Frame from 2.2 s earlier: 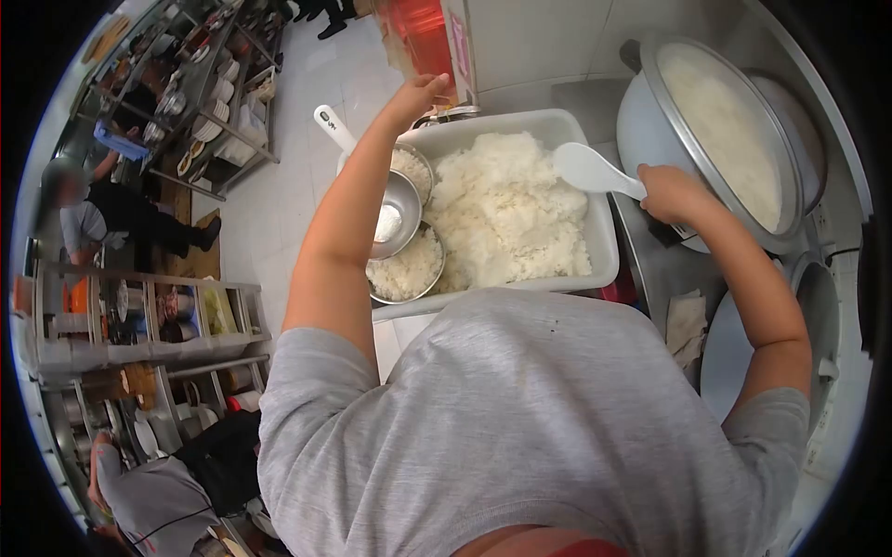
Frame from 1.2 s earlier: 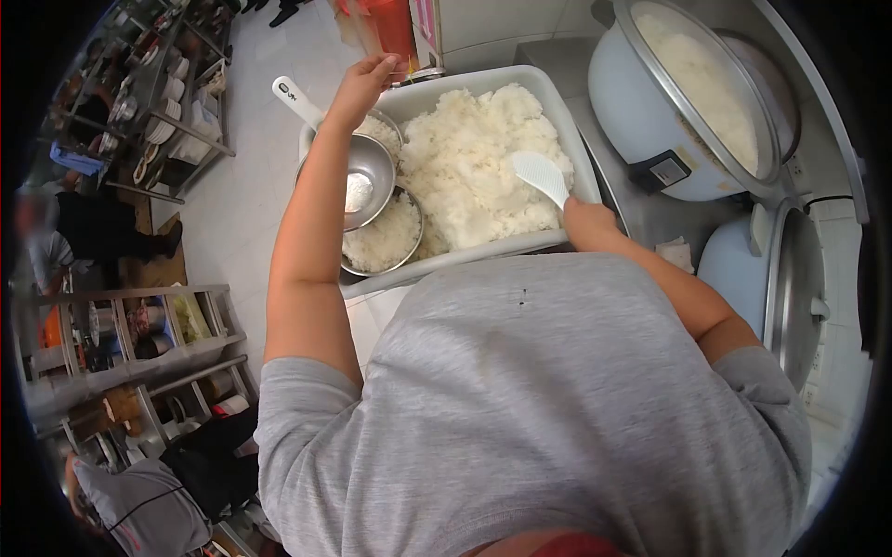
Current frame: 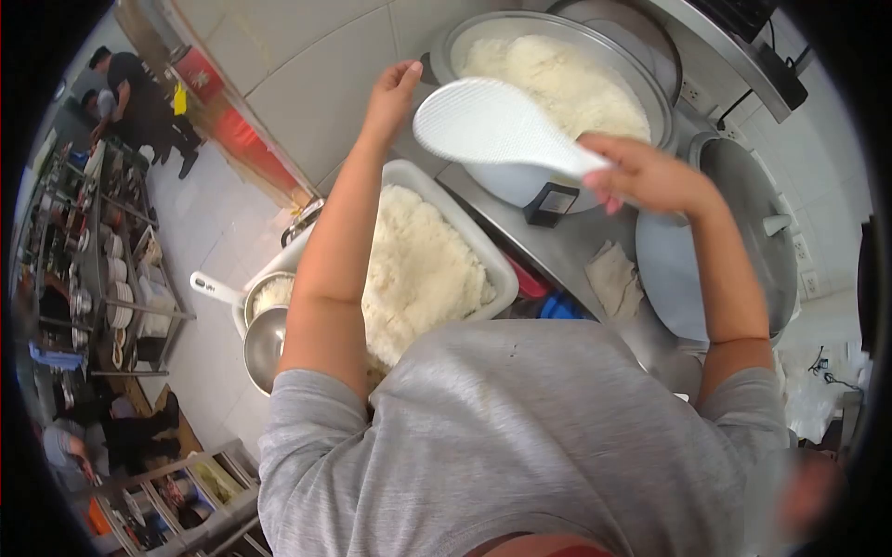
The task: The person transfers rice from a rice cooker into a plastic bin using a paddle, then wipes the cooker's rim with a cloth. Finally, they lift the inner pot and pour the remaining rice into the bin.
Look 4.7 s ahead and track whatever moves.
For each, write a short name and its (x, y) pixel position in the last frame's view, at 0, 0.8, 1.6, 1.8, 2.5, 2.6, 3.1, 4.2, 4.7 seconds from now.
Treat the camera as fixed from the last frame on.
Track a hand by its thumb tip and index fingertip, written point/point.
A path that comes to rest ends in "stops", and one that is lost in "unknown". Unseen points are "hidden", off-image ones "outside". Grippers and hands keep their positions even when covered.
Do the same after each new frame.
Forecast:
white plastic rice paddle: (523, 135) (585, 41) (592, 54) (591, 57) (560, 61) (555, 68) (552, 102) (419, 203) (581, 67)
left hand: (417, 66)/(415, 67) (442, 16)/(444, 32) (424, 13)/(425, 19) (426, 9)/(429, 17) (431, 9)/(427, 18) (422, 10)/(424, 20) (414, 9)/(417, 22) (256, 106)/(279, 96) (387, 44)/(398, 55)
right hand: (590, 180)/(576, 166) (591, 45)/(586, 40) (606, 56)/(597, 52) (605, 60)/(598, 56) (580, 62)/(577, 60) (575, 73)/(571, 70) (577, 111)/(568, 105) (444, 193)/(439, 192) (612, 80)/(606, 73)

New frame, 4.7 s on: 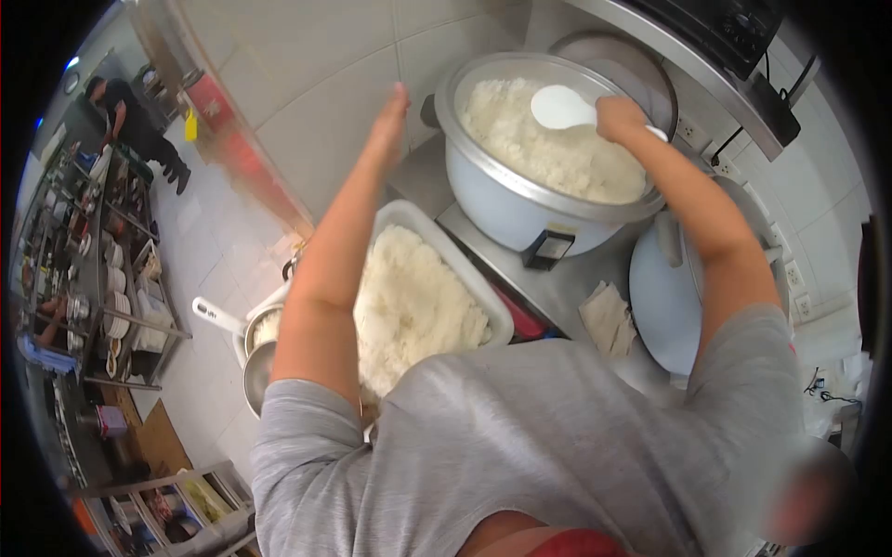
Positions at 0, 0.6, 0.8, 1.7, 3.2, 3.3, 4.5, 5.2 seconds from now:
white plastic rice paddle: (580, 111) (543, 143) (543, 148) (528, 136) (595, 98) (590, 99) (372, 303) (541, 93)
left hand: (394, 88)/(404, 97) (416, 67)/(431, 79) (421, 64)/(428, 81) (426, 77)/(440, 83) (360, 99)/(369, 98) (322, 119)/(335, 117) (265, 186)/(281, 177) (386, 110)/(397, 109)
right hand: (609, 124)/(604, 117) (560, 152)/(553, 148) (561, 155)/(553, 152) (540, 141)/(535, 133) (610, 114)/(596, 97) (607, 119)/(594, 104) (410, 319)/(370, 296) (584, 118)/(578, 102)

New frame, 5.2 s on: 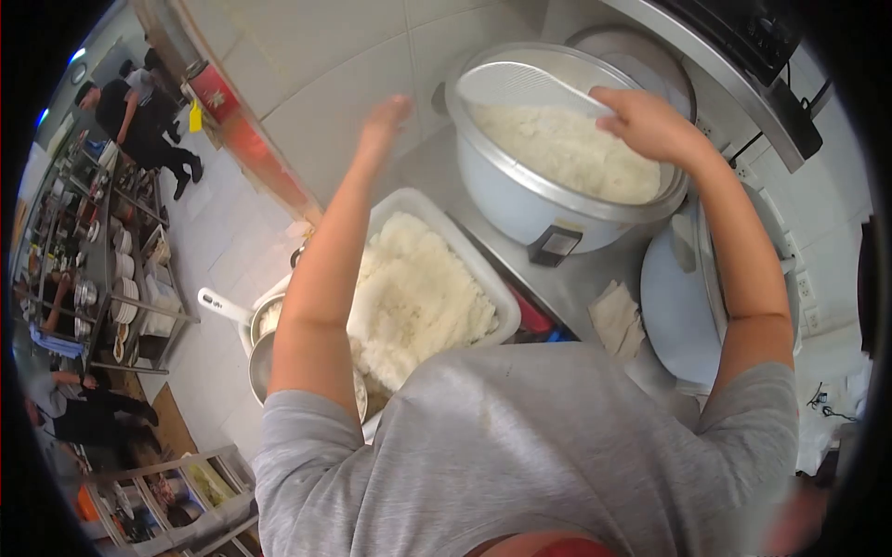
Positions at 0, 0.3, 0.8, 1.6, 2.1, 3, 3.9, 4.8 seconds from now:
white plastic rice paddle: (557, 88) (574, 72) (565, 68) (571, 86) (541, 94) (556, 117) (548, 108) (541, 133)
left hand: (395, 100)/(407, 100) (444, 81)/(447, 83) (443, 86)/(447, 85) (440, 86)/(446, 87) (441, 85)/(445, 84) (543, 105)/(570, 88) (438, 78)/(451, 72) (440, 80)/(447, 73)
right hand: (602, 117)/(595, 99) (590, 77)/(595, 75) (581, 81)/(588, 80) (591, 88)/(596, 84) (556, 107)/(572, 109) (582, 108)/(578, 104) (566, 122)/(566, 120) (552, 139)/(542, 135)

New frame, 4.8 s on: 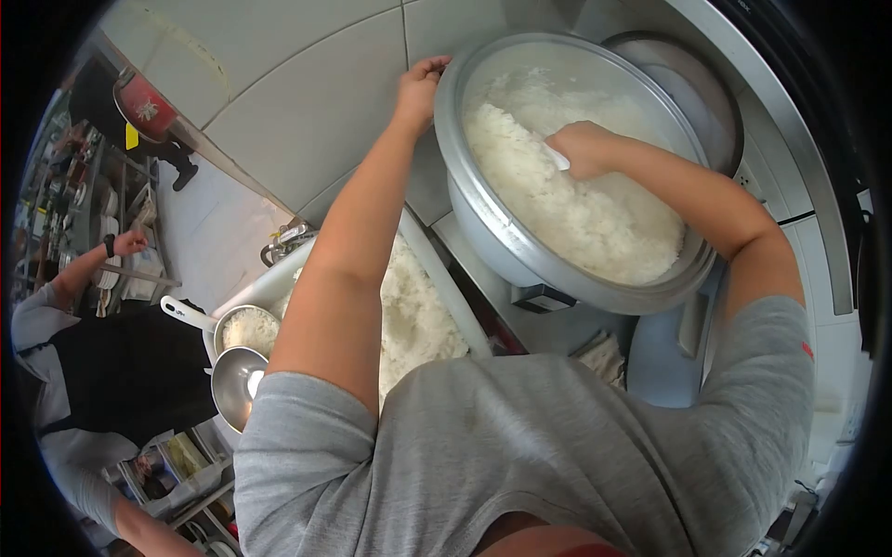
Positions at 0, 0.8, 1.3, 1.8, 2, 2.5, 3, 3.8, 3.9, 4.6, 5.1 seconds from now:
white plastic rice paddle: (557, 159) (657, 140) (416, 287) (400, 337) (342, 334) (368, 363) (420, 394) (724, 173) (711, 159) (697, 177) (661, 174)
open pale blue rice cooker: (571, 174) (573, 178) (573, 178) (573, 178) (573, 178) (573, 178) (573, 178) (573, 178) (579, 177) (585, 192) (579, 174)
left hand: (439, 72)/(450, 62) (382, 95)/(389, 81) (299, 334)/(303, 327) (275, 373)/(277, 361) (270, 357)/(276, 344) (301, 363)/(316, 349) (297, 319)/(306, 303) (428, 57)/(431, 50) (448, 65)/(451, 59) (446, 61)/(452, 56) (438, 66)/(451, 67)
right hand: (570, 169)/(558, 160) (680, 170)/(670, 145) (444, 291)/(438, 277) (428, 363)/(436, 350) (365, 359)/(374, 349) (421, 378)/(391, 355) (450, 413)/(449, 403) (731, 220)/(741, 202) (726, 196)/(737, 186) (726, 199)/(724, 184) (650, 188)/(652, 185)

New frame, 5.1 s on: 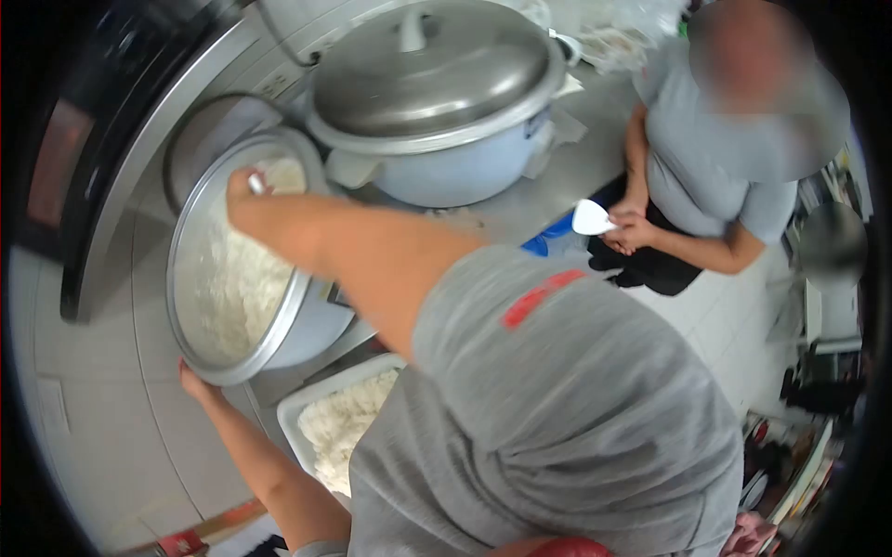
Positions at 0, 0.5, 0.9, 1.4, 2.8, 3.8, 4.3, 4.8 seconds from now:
white plastic rice paddle: (256, 185) (280, 170) (252, 183) (252, 196) (328, 427) (231, 167) (273, 156) (284, 164)
open pale blue rice cooker: (258, 260) (259, 253) (259, 268) (253, 271) (254, 277) (254, 277) (251, 281) (243, 282)
left hand: (184, 361)/(187, 349) (185, 359)/(188, 349) (181, 360)/(181, 351) (178, 361)/(178, 354) (236, 533)/(232, 525) (155, 369)/(162, 354) (154, 369)/(167, 346) (158, 380)/(172, 364)
right hand: (267, 196)/(268, 191) (278, 195)/(275, 184) (265, 178)/(259, 167) (262, 195)/(259, 189) (359, 415)/(351, 410) (254, 142)/(246, 134) (296, 143)/(294, 136) (288, 173)/(292, 169)

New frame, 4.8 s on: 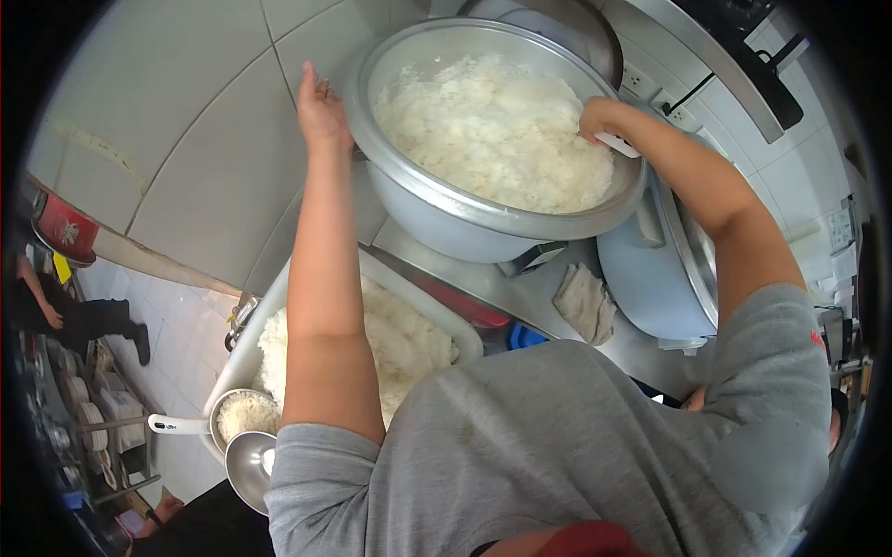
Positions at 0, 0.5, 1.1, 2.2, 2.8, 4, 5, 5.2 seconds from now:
white plastic rice paddle: (602, 135) (586, 131) (571, 122) (514, 221) (402, 327) (351, 372) (573, 61) (535, 76)
right hand: (597, 142)/(597, 143) (571, 133)/(572, 133) (552, 121)/(553, 120) (533, 250)/(528, 224) (435, 339)/(430, 331) (414, 361)/(356, 357) (598, 82)/(598, 79) (552, 89)/(552, 88)

